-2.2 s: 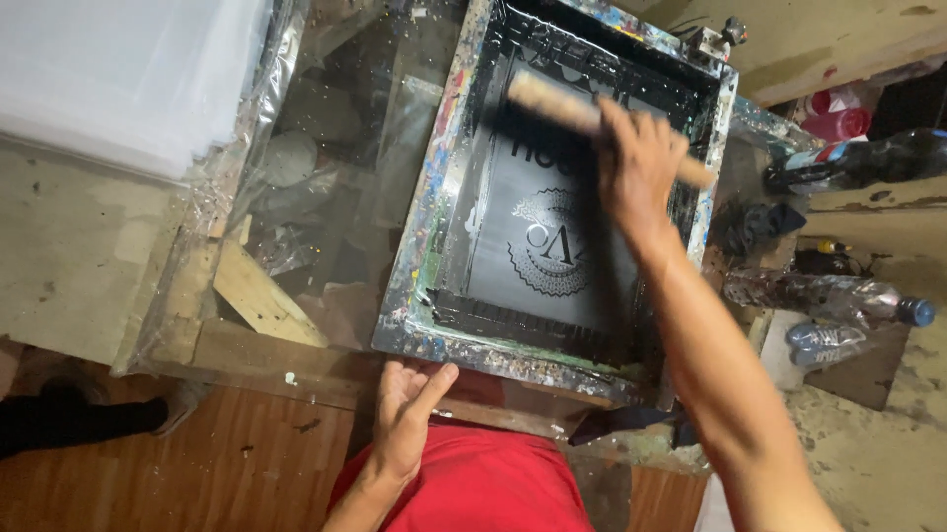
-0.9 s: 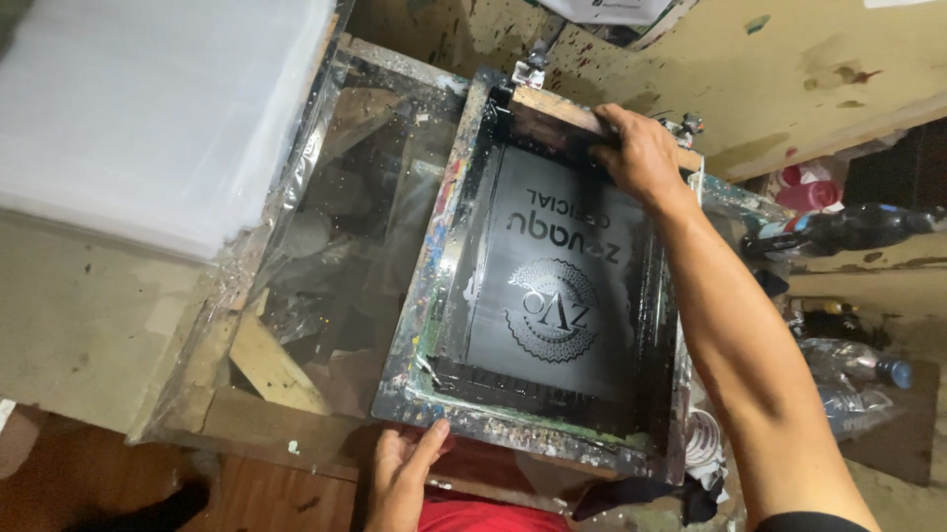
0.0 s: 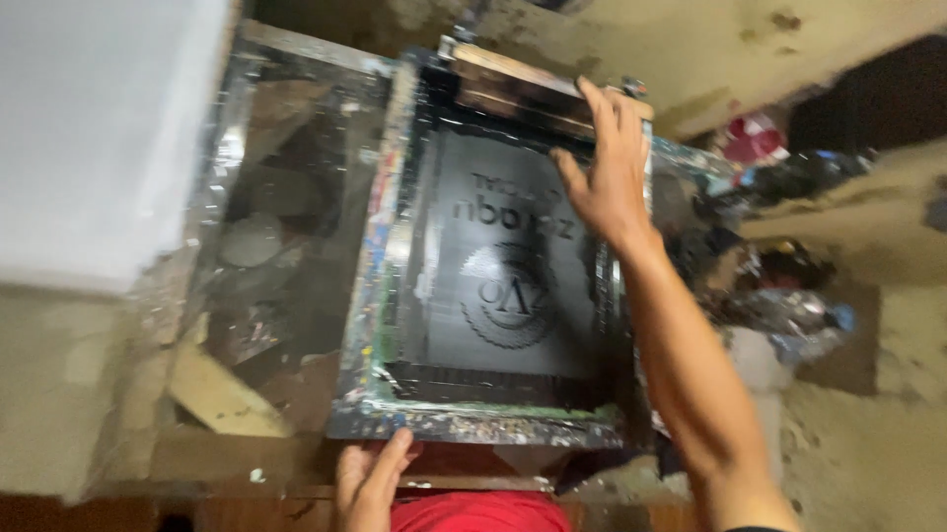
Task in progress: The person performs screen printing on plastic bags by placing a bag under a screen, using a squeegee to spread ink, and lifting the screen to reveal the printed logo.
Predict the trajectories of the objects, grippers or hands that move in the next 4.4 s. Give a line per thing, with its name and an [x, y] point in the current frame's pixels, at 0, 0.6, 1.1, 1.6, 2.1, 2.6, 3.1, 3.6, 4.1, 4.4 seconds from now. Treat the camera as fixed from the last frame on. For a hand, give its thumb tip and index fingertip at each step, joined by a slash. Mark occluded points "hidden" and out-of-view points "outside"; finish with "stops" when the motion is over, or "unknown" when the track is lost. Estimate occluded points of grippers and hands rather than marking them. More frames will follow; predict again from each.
clear plastic bottle with blue cap: [777, 313] [755, 307] [674, 204] [592, 140] [616, 143] [663, 161] [657, 181] [751, 223] [775, 285] [770, 284]
left hand: [400, 437]/[387, 433] [392, 430]/[364, 466] [397, 426]/[372, 465] [398, 426]/[380, 458] [402, 427]/[386, 453] [403, 426]/[385, 452] [403, 423]/[377, 459] [396, 423]/[364, 455] [392, 420]/[363, 449] [395, 421]/[373, 436]
right hand: [559, 152]/[582, 85] [722, 295]/[762, 317] [653, 242]/[682, 183] [598, 155]/[577, 125] [633, 155]/[602, 133] [662, 176]/[644, 154] [640, 211]/[652, 164] [715, 240]/[760, 228] [742, 277]/[785, 290] [734, 281]/[777, 299]

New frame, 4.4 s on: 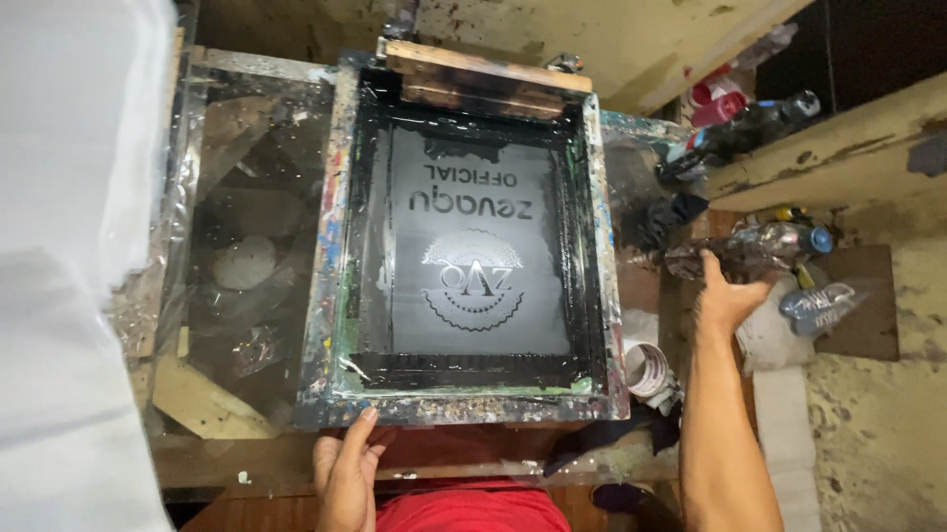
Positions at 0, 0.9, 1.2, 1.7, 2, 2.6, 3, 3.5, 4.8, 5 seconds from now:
wooden squeegee: [485, 78] [486, 96] [503, 117] [488, 94] [489, 101] [492, 119] [481, 121] [491, 99] [474, 88] [474, 82]
left hand: [370, 414]/[350, 431] [374, 413]/[363, 459] [375, 414]/[366, 459] [375, 414]/[368, 460] [377, 417]/[362, 463] [378, 415]/[363, 461] [380, 419]/[366, 464] [378, 418]/[362, 463] [374, 420]/[368, 440] [374, 418]/[369, 431]
right hand: [712, 250]/[759, 264] [486, 122]/[496, 98] [494, 136]/[496, 110] [485, 111]/[484, 83] [486, 119]/[479, 83] [488, 138]/[487, 107] [481, 145]/[477, 113] [488, 117]/[484, 84] [483, 106]/[470, 73] [476, 104]/[463, 67]

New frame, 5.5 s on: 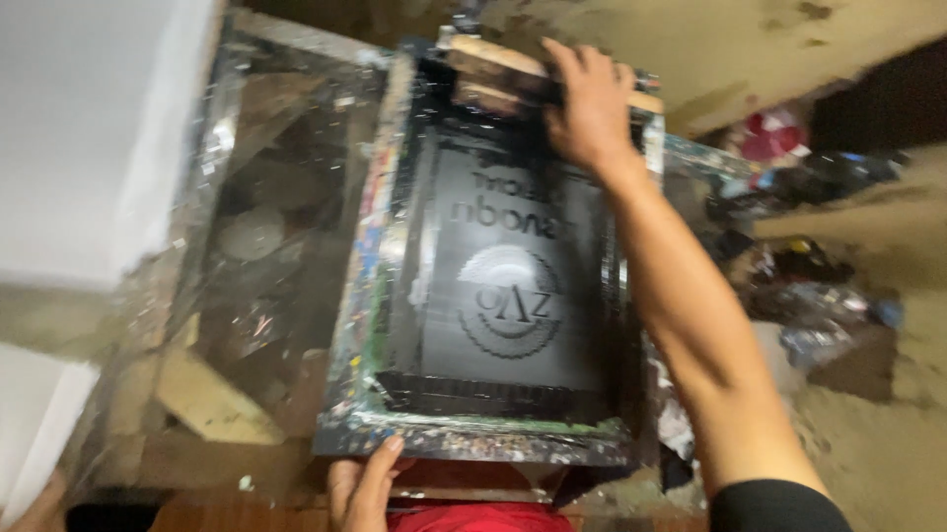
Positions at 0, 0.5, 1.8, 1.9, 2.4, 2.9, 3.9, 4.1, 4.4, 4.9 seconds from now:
wooden squeegee: [550, 83] [528, 78] stops
paint-spattered screen printing frame: [503, 263] [498, 261] [481, 263] [481, 265] [475, 268] [465, 268] [455, 272] stops
black ink bottle with label: [821, 180] [821, 180] [605, 154] [595, 152] [611, 149] [620, 130] [594, 110] [599, 111] [599, 107] [594, 101]
left hand: [393, 441]/[381, 450] [390, 439]/[375, 438] [392, 436]/[389, 449] [391, 438]/[388, 449] [392, 437]/[384, 454] [393, 435]/[400, 439] [391, 437]/[396, 452] [390, 438]/[397, 442] [389, 439]/[396, 446] [390, 437]/[396, 461]
right hand: [551, 112]/[546, 42] [728, 163]/[803, 166] [593, 189]/[605, 140] [584, 184]/[597, 143] [624, 169]/[600, 133] [611, 147]/[595, 116] [588, 115]/[592, 116] [590, 119]/[599, 122] [590, 122]/[603, 120] [570, 115]/[593, 114]

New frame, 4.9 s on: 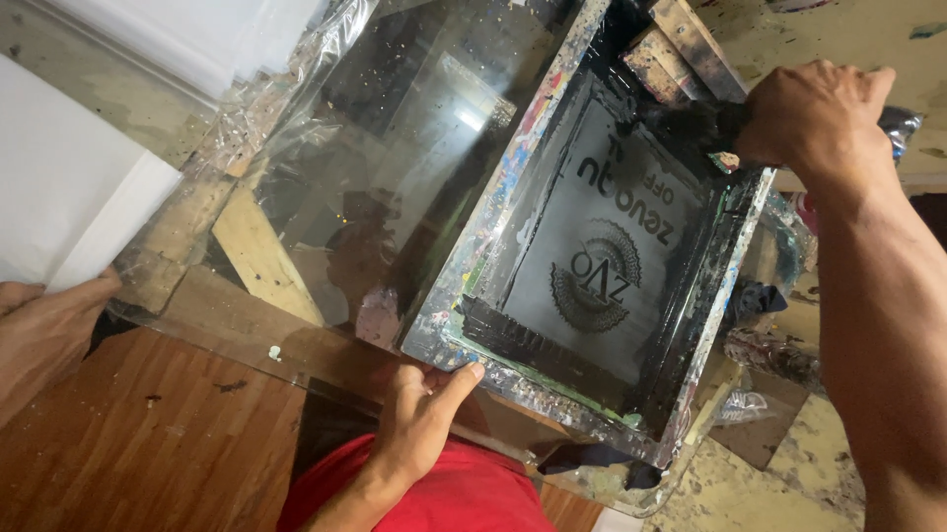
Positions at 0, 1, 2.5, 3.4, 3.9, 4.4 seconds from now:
wooden squeegee: [691, 62] [691, 62] [691, 62] [691, 62] [706, 110] [615, 375]
paint-spattered screen printing frame: [601, 233] [603, 240] [609, 235] [604, 237] [608, 245] [649, 256]
black ink bottle with label: [796, 129] [811, 170] [894, 220] [887, 257] stops
left hand: [476, 365]/[472, 388] [477, 365]/[482, 360] [459, 362]/[435, 357] [454, 357]/[430, 362] [461, 356]/[431, 394] [453, 356]/[452, 366]
right hand: [745, 130]/[762, 139] [781, 180]/[800, 180] [837, 212]/[871, 214] [802, 191]/[864, 160] [715, 142]/[753, 113] [646, 417]/[658, 394]

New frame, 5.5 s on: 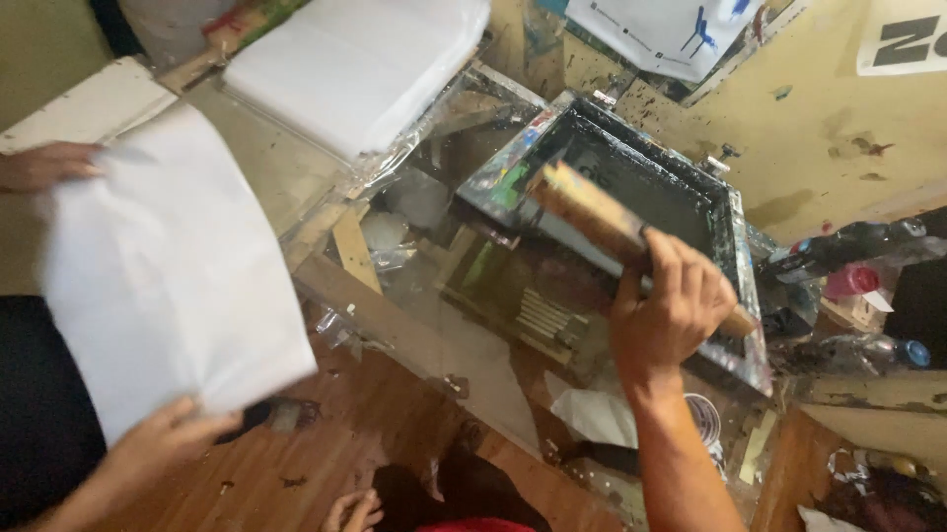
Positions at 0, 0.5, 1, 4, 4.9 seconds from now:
wooden squeegee: [639, 248] [696, 193] [715, 165] hidden [820, 163]
paint-spattered screen printing frame: [629, 222] [660, 247] [667, 228] hidden [729, 196]
left hand: [372, 499]/[375, 497] [297, 521]/[311, 502] [461, 427]/[436, 409] [590, 391]/[590, 394] [466, 512]/[462, 503]
right hand: [643, 251]/[650, 234] [687, 206]/[707, 180] [707, 184]/[729, 151] unknown

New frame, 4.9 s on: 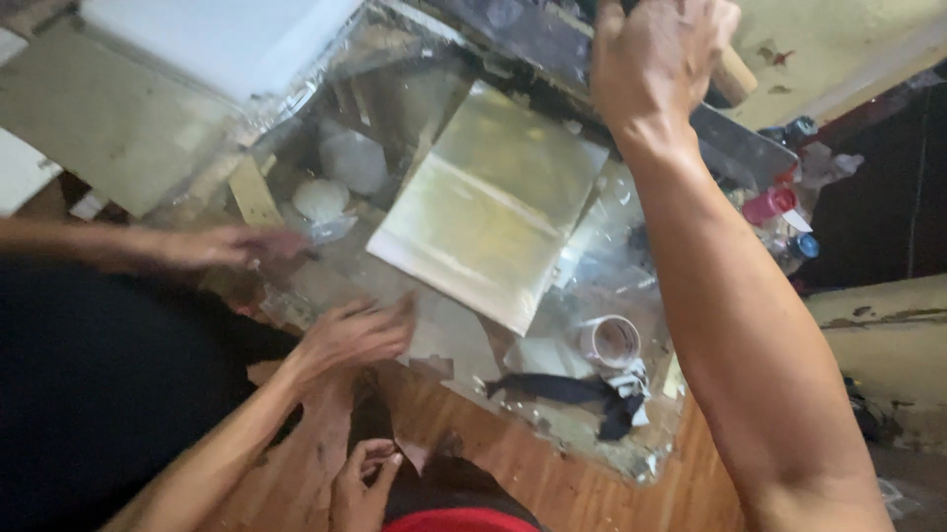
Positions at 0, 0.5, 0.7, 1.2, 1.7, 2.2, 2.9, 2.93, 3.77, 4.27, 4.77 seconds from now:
wooden squeegee: [688, 30] [687, 24] [673, 18] outside outside [572, 12] [524, 174] [521, 176] [551, 92] [523, 129] outside
paint-spattered screen printing frame: [607, 81] [573, 48] [561, 49] [544, 23] [552, 4] [521, 34] [502, 154] [504, 157] [501, 159] [483, 55] [555, 38]
left hand: [395, 456]/[392, 449] [357, 287]/[363, 285] [363, 261]/[372, 265] [373, 241]/[388, 244] [388, 156]/[380, 151] [412, 145]/[396, 159] [376, 265]/[342, 270] [376, 266]/[342, 272] [379, 263]/[373, 274] [383, 182]/[389, 174] [385, 225]/[370, 201]
right hand: outside [612, 8]/outside [608, 8]/outside [589, 9]/outside outside [574, 37]/outside [522, 190]/[536, 154] [517, 196]/[528, 156] [539, 127]/[548, 80] [542, 133]/[554, 103] [683, 28]/outside

